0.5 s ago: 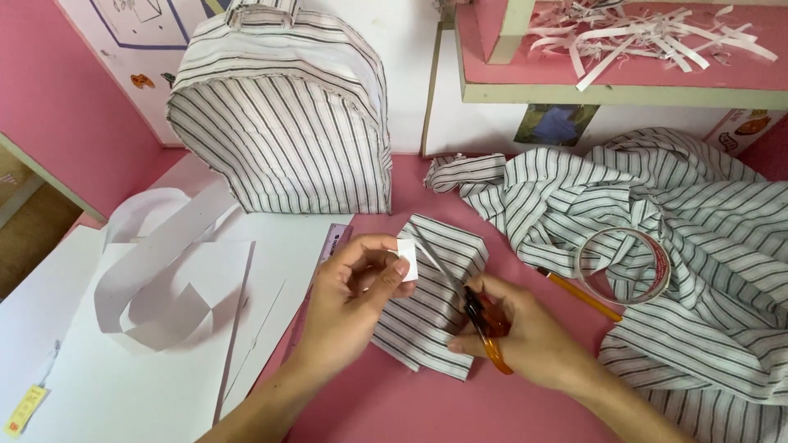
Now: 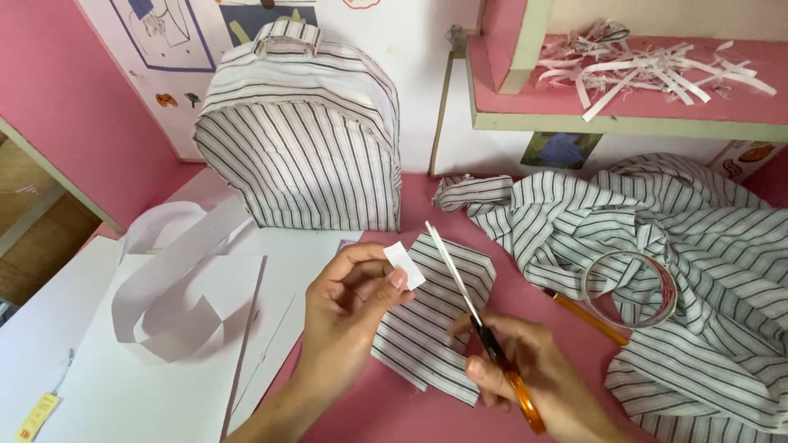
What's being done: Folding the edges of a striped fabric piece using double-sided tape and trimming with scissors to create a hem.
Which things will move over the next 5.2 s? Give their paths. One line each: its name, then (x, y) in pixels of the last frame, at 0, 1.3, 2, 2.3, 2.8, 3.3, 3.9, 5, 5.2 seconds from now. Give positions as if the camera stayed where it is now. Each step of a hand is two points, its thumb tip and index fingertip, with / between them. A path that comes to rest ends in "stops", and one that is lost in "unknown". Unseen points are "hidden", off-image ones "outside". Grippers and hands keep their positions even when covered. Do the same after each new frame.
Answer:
orange-handled scissors: (481, 330) (466, 353) (467, 355) (468, 355) (468, 353) (464, 360) (462, 356) (560, 326) (561, 318)
white piece of double-sided tape: (404, 266) (414, 281) (410, 280) (409, 281) (411, 290) (419, 305) (422, 289) (463, 334) (462, 335)
thin white tape strip: hidden hidden hidden hidden hidden (436, 276) (411, 256) hidden hidden
left hand: (403, 279)/(399, 260) (413, 297)/(374, 242) (410, 293)/(372, 244) (408, 293)/(369, 247) (411, 301)/(374, 256) (418, 319)/(379, 263) (421, 305)/(381, 264) (460, 336)/(458, 333) (458, 344)/(454, 337)
right hand: (465, 367)/(448, 343) (442, 399)/(441, 376) (440, 394)/(446, 379) (441, 391)/(450, 378) (447, 399)/(454, 388) (488, 390)/(443, 410) (437, 414)/(435, 359) (475, 350)/(500, 331) (475, 347)/(503, 330)

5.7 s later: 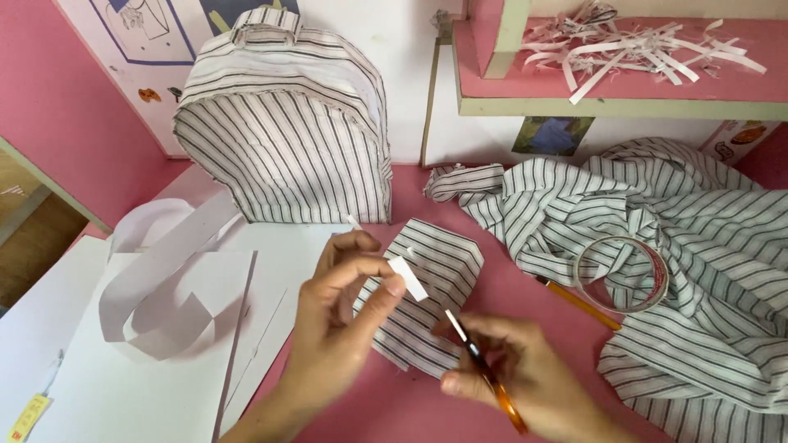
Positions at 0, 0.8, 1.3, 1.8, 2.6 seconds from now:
orange-handled scissors: (474, 352) (460, 353) (460, 351) (459, 349) (460, 309)
white piece of double-sided tape: (408, 278) (409, 278) (404, 277) (401, 280) (315, 187)
left hand: (402, 284)/(403, 285) (398, 281)/(402, 284) (395, 280)/(399, 282) (397, 281)/(399, 287) (373, 258)/(325, 184)
right hand: (440, 388)/(428, 333) (430, 398)/(437, 370) (429, 392)/(440, 376) (425, 390)/(441, 372) (437, 351)/(477, 293)

